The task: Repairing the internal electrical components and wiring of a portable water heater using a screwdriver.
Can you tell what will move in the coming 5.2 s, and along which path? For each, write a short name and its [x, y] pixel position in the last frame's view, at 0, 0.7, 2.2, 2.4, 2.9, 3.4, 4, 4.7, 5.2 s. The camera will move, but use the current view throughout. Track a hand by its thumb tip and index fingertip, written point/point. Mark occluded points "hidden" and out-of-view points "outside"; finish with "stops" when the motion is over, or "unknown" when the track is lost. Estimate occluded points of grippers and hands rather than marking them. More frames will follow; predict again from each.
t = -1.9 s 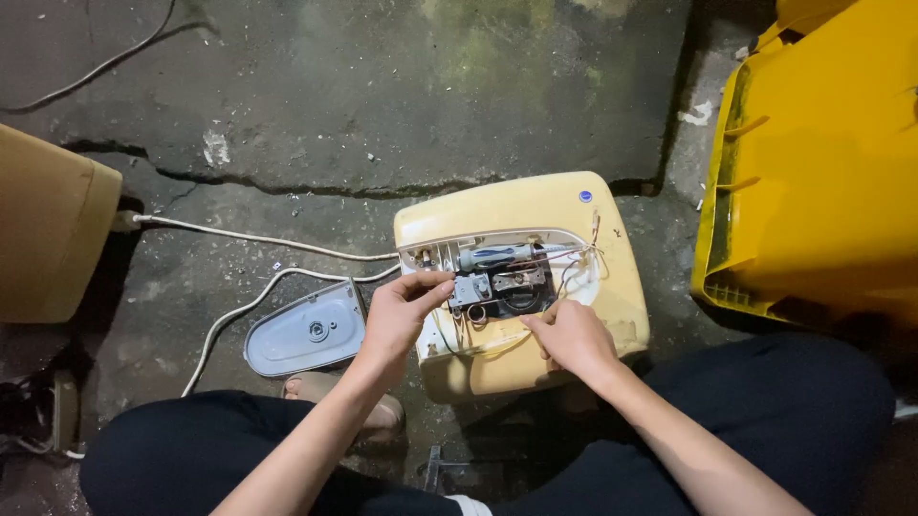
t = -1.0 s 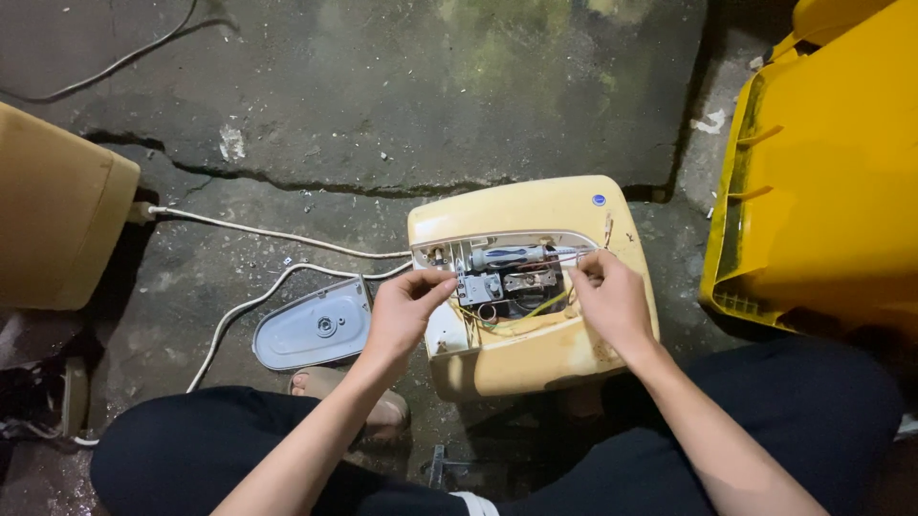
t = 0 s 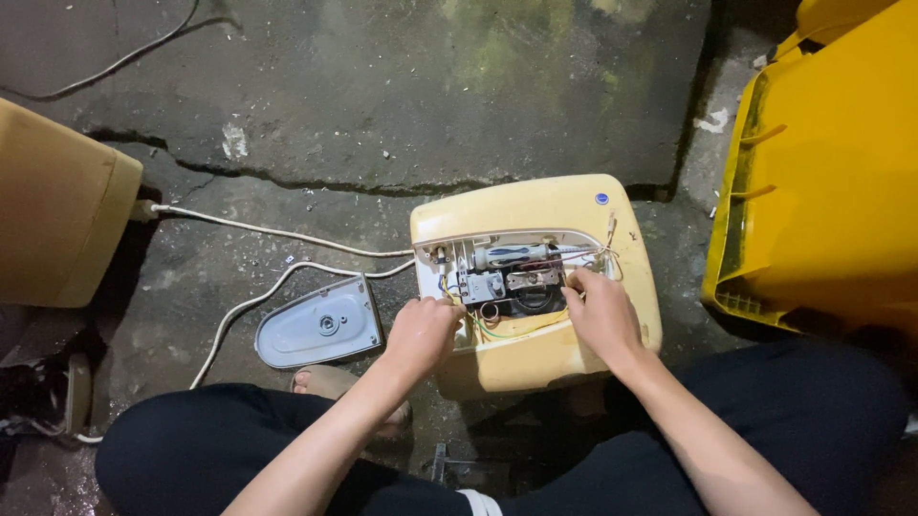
left hand: [453, 323]/[454, 322] [457, 316]/[458, 317] [501, 297]/[508, 283] [533, 284]/[540, 274] [553, 269]/[552, 269] [561, 271]/[552, 273] stops

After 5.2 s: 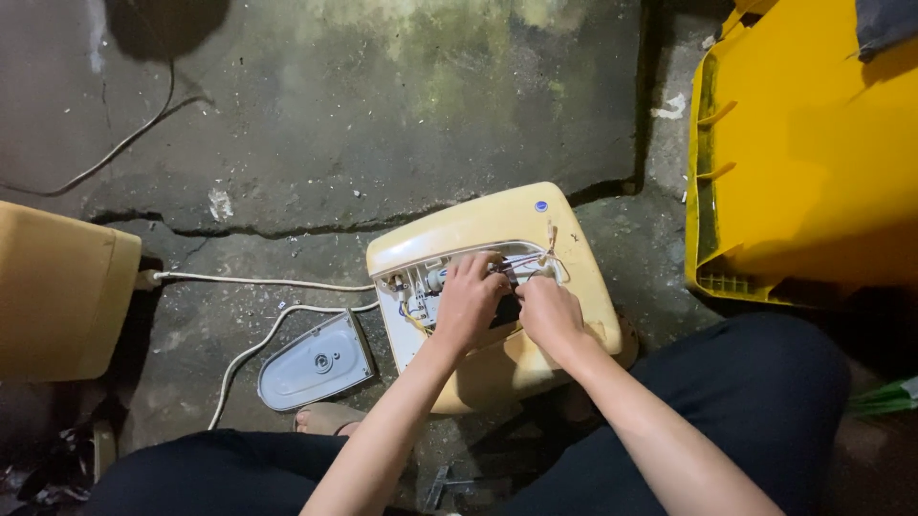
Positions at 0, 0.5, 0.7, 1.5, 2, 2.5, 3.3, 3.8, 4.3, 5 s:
grey and blue screwdriver: [492, 267] [492, 267] [492, 267] [492, 267] [487, 269] [449, 275] [367, 221] [397, 247] [342, 262] [310, 254]
left hand: [507, 289]/[502, 286] [508, 288]/[509, 283] [510, 289]/[500, 283] [460, 283]/[460, 260] [450, 302]/[444, 268] [431, 307]/[425, 292] [307, 259]/[346, 258] [329, 261]/[358, 247] [257, 258]/[281, 237] [218, 262]/[277, 242]

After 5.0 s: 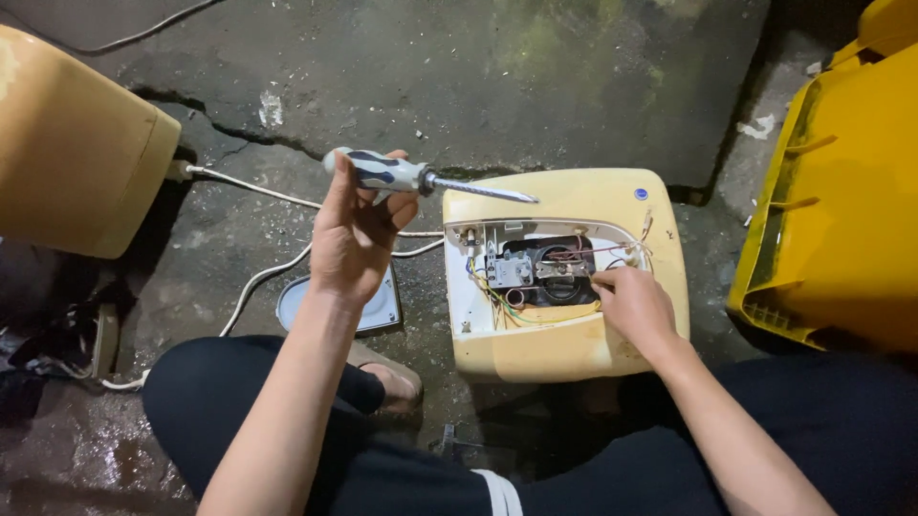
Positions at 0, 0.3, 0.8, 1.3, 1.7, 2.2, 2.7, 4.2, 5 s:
grey and blue screwdriver: [423, 179] [459, 181] [539, 224] [540, 228] [553, 228] [583, 244] [610, 266] [632, 243] [611, 226]
left hand: [334, 164]/[387, 159] [371, 157]/[416, 153] [513, 203]/[492, 195] [551, 219]/[520, 204] [568, 229]/[538, 207] [597, 253]/[578, 216] [631, 284]/[609, 250] [623, 259]/[672, 213] [643, 235]/[657, 212]

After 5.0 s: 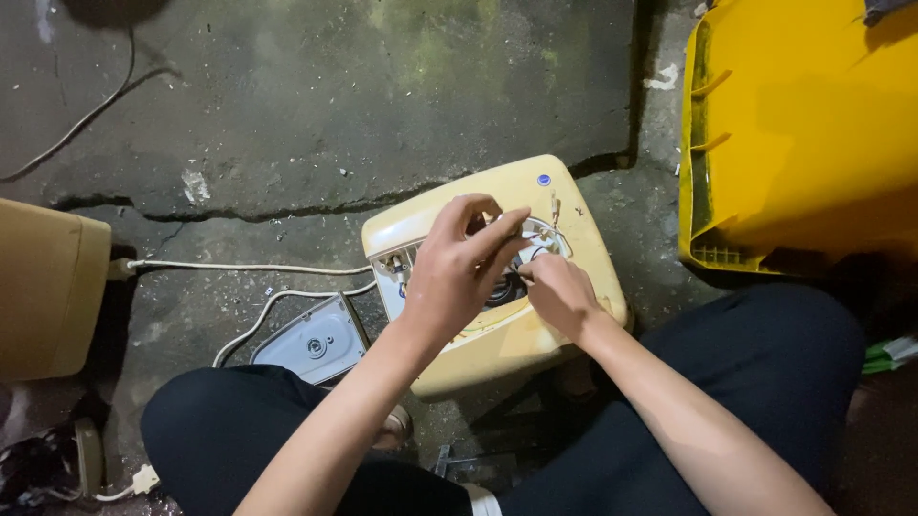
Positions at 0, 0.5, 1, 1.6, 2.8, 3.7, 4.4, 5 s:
grey and blue screwdriver: [491, 235] [492, 239] [503, 251] [495, 242] [517, 250] [503, 240] [518, 237] [517, 233]
left hand: [521, 236]/[524, 213] [516, 227]/[524, 198] [523, 240]/[544, 221] [530, 249]/[540, 221] [531, 255]/[551, 221] [514, 235]/[532, 208] [545, 252]/[553, 223] [528, 245]/[545, 211]
right hand: [535, 276]/[516, 283] [534, 278]/[519, 279] [533, 283]/[517, 285] [531, 280]/[518, 286] [531, 286]/[522, 291] [532, 281]/[518, 292] [552, 258]/[547, 235] [517, 262]/[515, 249]

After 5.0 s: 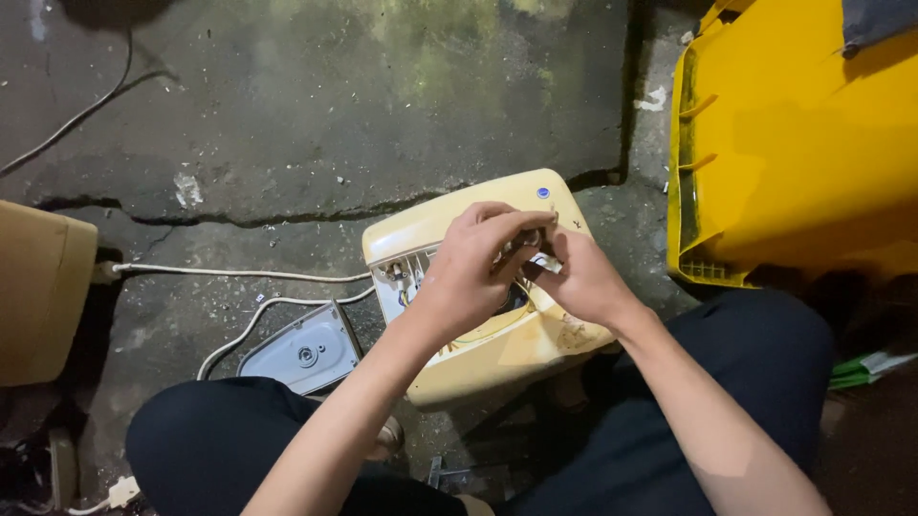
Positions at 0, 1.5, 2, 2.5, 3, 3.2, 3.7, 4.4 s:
grey and blue screwdriver: [521, 242] [502, 244] [501, 248] [523, 241] [514, 249] [516, 239] [512, 248] [517, 254]
left hand: [532, 253]/[550, 221] [525, 259]/[533, 231] [529, 256]/[530, 237] [532, 243]/[541, 218] [536, 260]/[539, 229] [512, 243]/[537, 227] [536, 262]/[547, 228] [529, 277]/[548, 236]
right hand: [518, 271]/[517, 258] [508, 267]/[502, 237] [500, 271]/[508, 242] [508, 275]/[500, 255] [514, 252]/[513, 242] [514, 282]/[494, 250] [507, 265]/[509, 232] [519, 267]/[508, 197]

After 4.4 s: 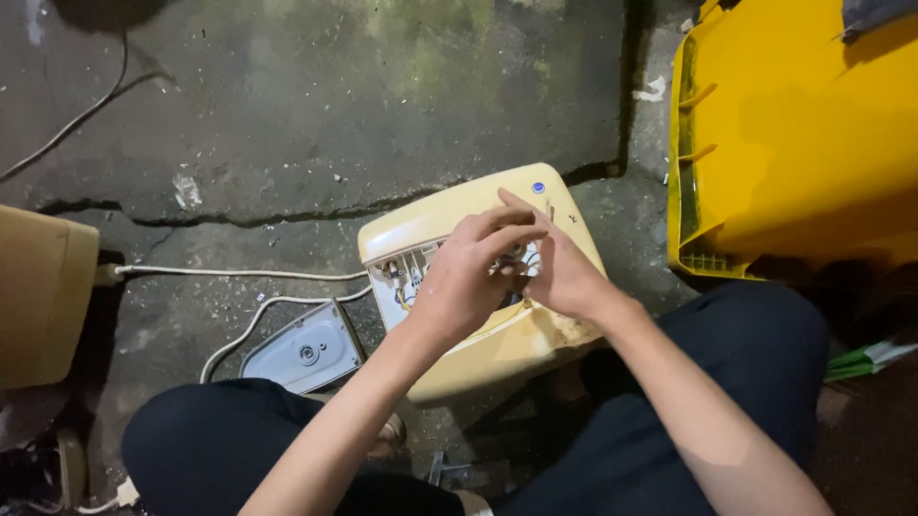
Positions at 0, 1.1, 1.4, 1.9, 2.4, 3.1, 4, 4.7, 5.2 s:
left hand: [524, 274]/[541, 233] [525, 259]/[534, 234] [529, 263]/[538, 216] [524, 252]/[519, 224] [526, 251]/[525, 221] [528, 242]/[536, 222] [525, 245]/[541, 221] [528, 250]/[546, 224] [528, 255]/[541, 229]
right hand: [513, 264]/[502, 194] [510, 275]/[489, 237] [499, 262]/[500, 223] [500, 262]/[509, 229] [502, 270]/[522, 239] [520, 252]/[529, 239] [513, 262]/[511, 236] [516, 270]/[507, 235] [505, 254]/[504, 244]

